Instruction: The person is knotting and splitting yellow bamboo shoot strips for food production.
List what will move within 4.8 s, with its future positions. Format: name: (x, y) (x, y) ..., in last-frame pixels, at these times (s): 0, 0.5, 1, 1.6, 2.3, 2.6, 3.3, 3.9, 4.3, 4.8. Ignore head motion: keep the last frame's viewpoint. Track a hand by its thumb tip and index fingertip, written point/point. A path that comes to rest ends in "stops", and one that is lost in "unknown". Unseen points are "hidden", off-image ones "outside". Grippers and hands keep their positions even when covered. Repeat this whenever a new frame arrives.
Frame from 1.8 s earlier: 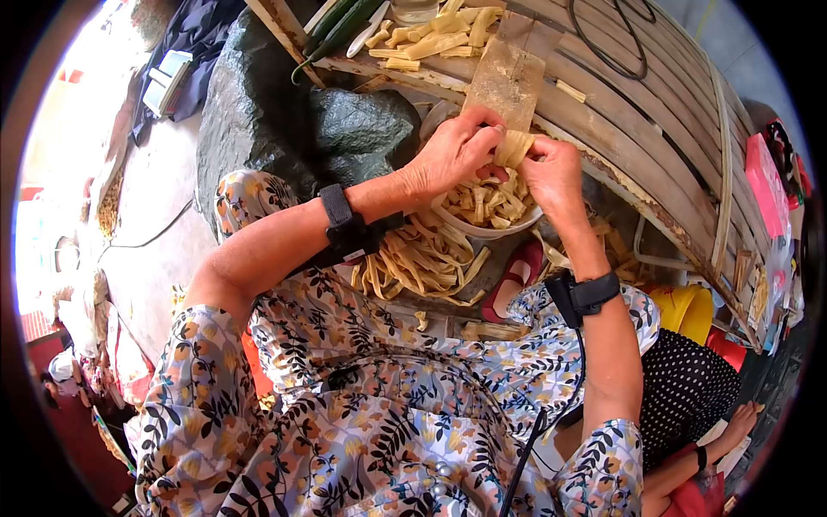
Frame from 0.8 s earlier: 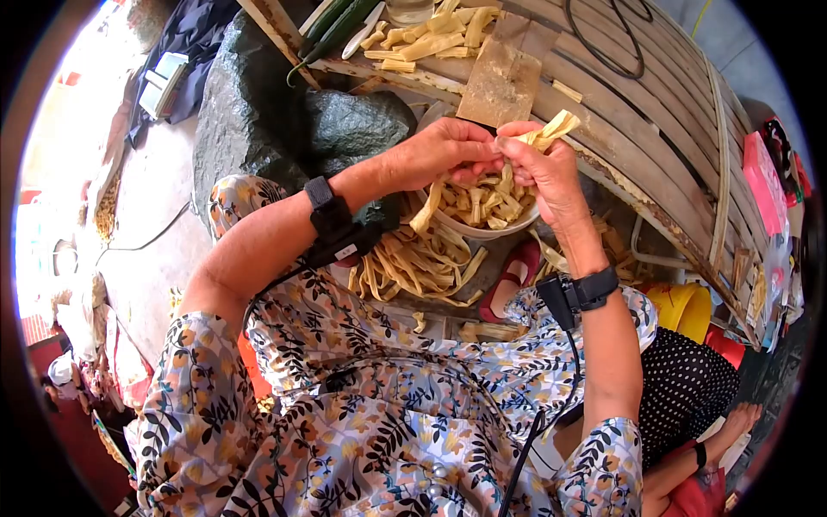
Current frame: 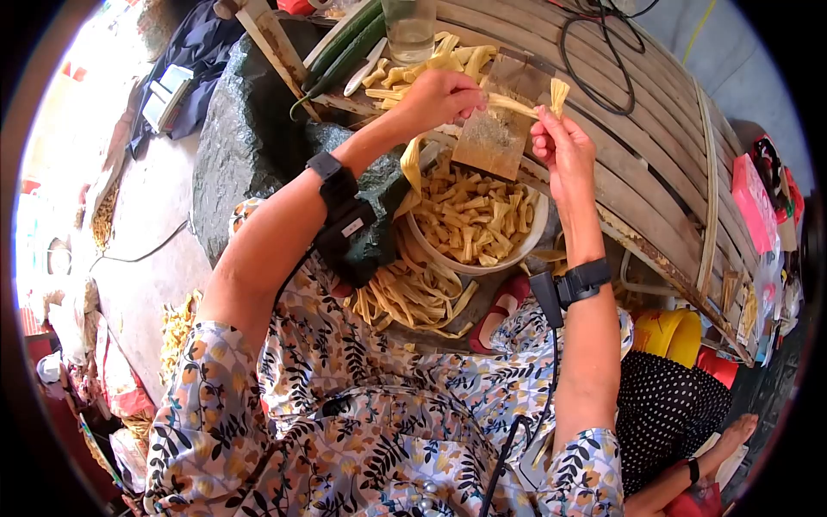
long yellow bamboo shoot strip: (501, 102) (501, 85) (408, 149) (472, 181) (503, 227) (494, 176) (500, 178) (491, 181) (504, 179) (495, 177)
left hand: (485, 97)/(480, 109) (487, 81)/(482, 90) (451, 91)/(450, 100) (487, 177)/(492, 190) (483, 223)/(493, 211) (478, 166)/(487, 184) (485, 166)/(492, 175) (493, 183)/(479, 173) (490, 183)/(493, 202) (480, 173)/(478, 194)
right hand: (545, 109)/(539, 119) (545, 90)/(539, 97) (555, 130)/(552, 137) (532, 173)/(527, 161) (493, 219)/(491, 233) (520, 197)/(480, 200) (501, 185)/(512, 168) (499, 191)/(499, 184) (556, 164)/(551, 159) (523, 176)/(519, 169)

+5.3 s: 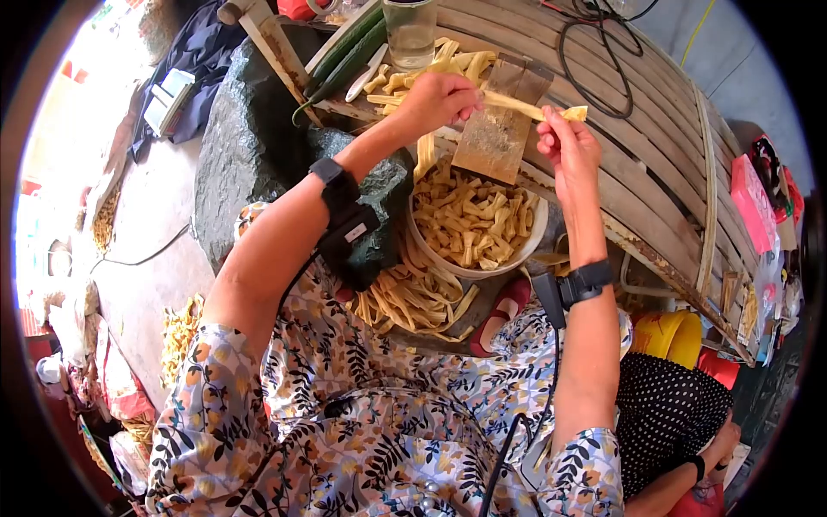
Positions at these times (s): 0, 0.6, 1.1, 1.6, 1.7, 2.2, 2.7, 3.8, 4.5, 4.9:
long yellow bamboo shoot strip: (500, 101) (456, 95) (502, 168) (503, 201) (512, 223) (493, 186) (499, 177) (495, 189) (492, 185) (489, 172)
left hand: (480, 97)/(477, 110) (466, 95)/(466, 105) (487, 166)/(491, 167) (485, 200)/(488, 191) (484, 220)/(491, 213) (485, 191)/(492, 214) (482, 165)/(492, 175) (480, 192)/(480, 213) (474, 185)/(470, 206) (474, 173)/(468, 192)
right hand: (550, 110)/(546, 113) (535, 114)/(534, 116) (511, 178)/(514, 152) (523, 171)/(517, 170) (506, 191)/(499, 199) (501, 179)/(478, 174) (496, 183)/(504, 166) (526, 175)/(518, 164) (518, 175)/(513, 176) (535, 153)/(525, 163)

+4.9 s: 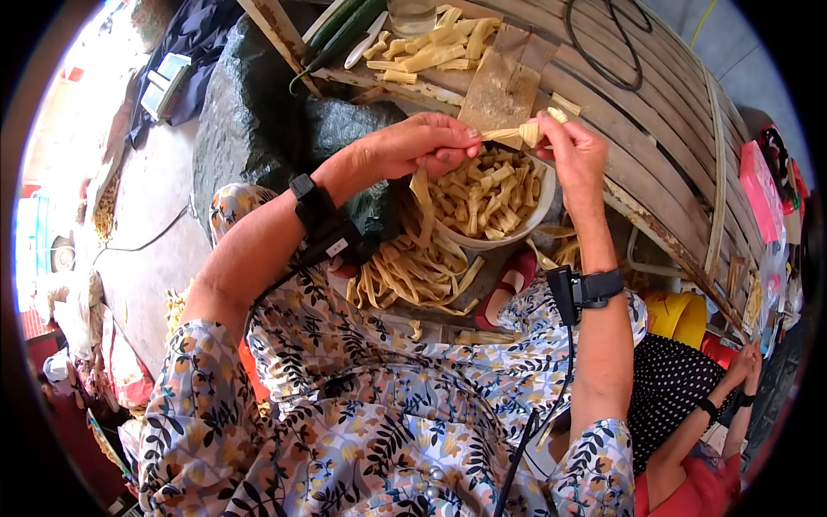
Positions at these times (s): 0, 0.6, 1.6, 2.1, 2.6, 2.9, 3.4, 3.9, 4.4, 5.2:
long yellow bamboo shoot strip: (495, 134) (497, 72) (434, 131) (471, 165) (519, 187) (491, 213) (505, 167) (505, 150) (499, 149) (502, 143)
left hand: (478, 135)/(472, 155) (485, 75)/(481, 90) (479, 90)/(488, 118) (486, 140)/(494, 166) (505, 192)/(507, 179) (499, 193)/(491, 195) (512, 166)/(520, 203) (494, 130)/(496, 134) (499, 130)/(502, 145) (484, 137)/(480, 158)
right hand: (544, 116)/(533, 126) (571, 73)/(557, 77) (542, 126)/(537, 145) (532, 149)/(522, 134) (512, 174)/(508, 182) (492, 230)/(478, 246) (504, 170)/(501, 136) (493, 158)/(502, 147) (538, 136)/(534, 128) (530, 139)/(522, 134)

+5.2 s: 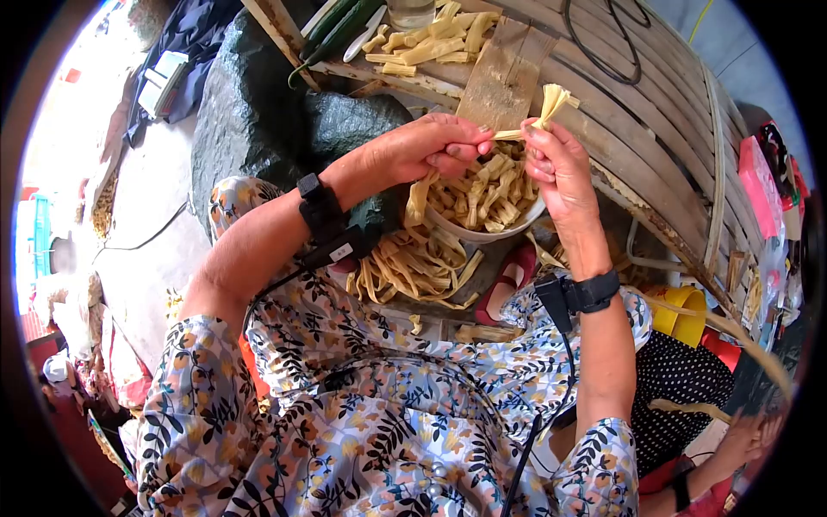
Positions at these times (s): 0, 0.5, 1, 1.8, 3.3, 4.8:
long yellow bamboo shoot strip: (503, 134) (506, 44) (456, 58) (464, 157) (502, 153) (499, 143)
left hand: (485, 129)/(481, 150) (491, 46)/(491, 56) (475, 60)/(475, 61) (470, 146)/(469, 148) (507, 154)/(514, 183) (488, 142)/(491, 168)
right hand: (531, 131)/(524, 126) (553, 50)/(551, 56) (544, 81)/(541, 86) (543, 156)/(536, 134) (499, 153)/(491, 130) (541, 126)/(529, 117)

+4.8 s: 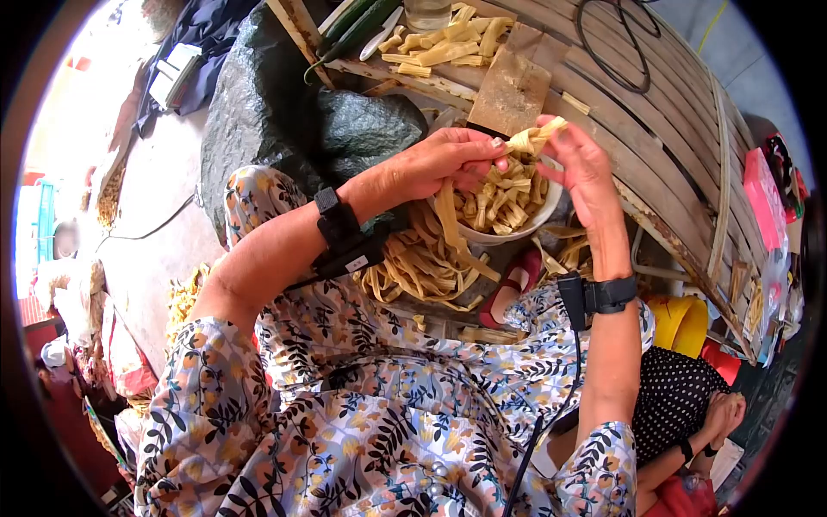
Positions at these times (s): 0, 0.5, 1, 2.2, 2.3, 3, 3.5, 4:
long yellow bamboo shoot strip: (512, 145) (503, 153) (514, 141) (523, 118) (524, 109) (513, 45) (494, 91) (500, 148)
left hand: (502, 143)/(503, 169) (492, 154)/(490, 175) (506, 147)/(499, 168) (519, 126)/(520, 140) (514, 112)/(514, 128) (500, 45)/(494, 51) (498, 91)/(502, 101) (492, 145)/(493, 152)
right hand: (553, 130)/(541, 121) (532, 138)/(523, 143) (553, 116)/(546, 119) (544, 112)/(539, 110) (556, 98)/(551, 97) (561, 58)/(555, 63) (542, 135)/(549, 122) (547, 170)/(540, 150)

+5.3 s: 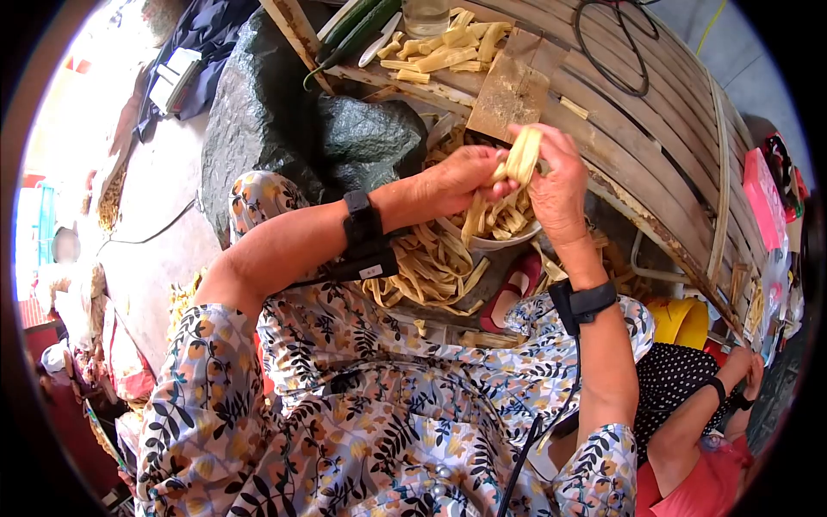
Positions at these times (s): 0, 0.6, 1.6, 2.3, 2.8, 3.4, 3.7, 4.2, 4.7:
long yellow bamboo shoot strip: (519, 158) (514, 145) (513, 140) (516, 53) (471, 99) (513, 165) (513, 132) (508, 155) (515, 147)
left hand: (516, 161)/(524, 173) (515, 149)/(504, 157) (498, 138)/(497, 162) (497, 52)/(494, 62) (482, 85)/(488, 107) (489, 162)/(488, 148) (484, 121)/(485, 142) (511, 163)/(517, 171) (512, 139)/(505, 134)
right hand: (510, 156)/(516, 132) (521, 158)/(518, 150) (553, 129)/(542, 131) (571, 66)/(563, 68) (535, 134)/(530, 148) (527, 161)/(521, 168) (544, 156)/(489, 151) (498, 158)/(504, 137) (510, 145)/(509, 148)

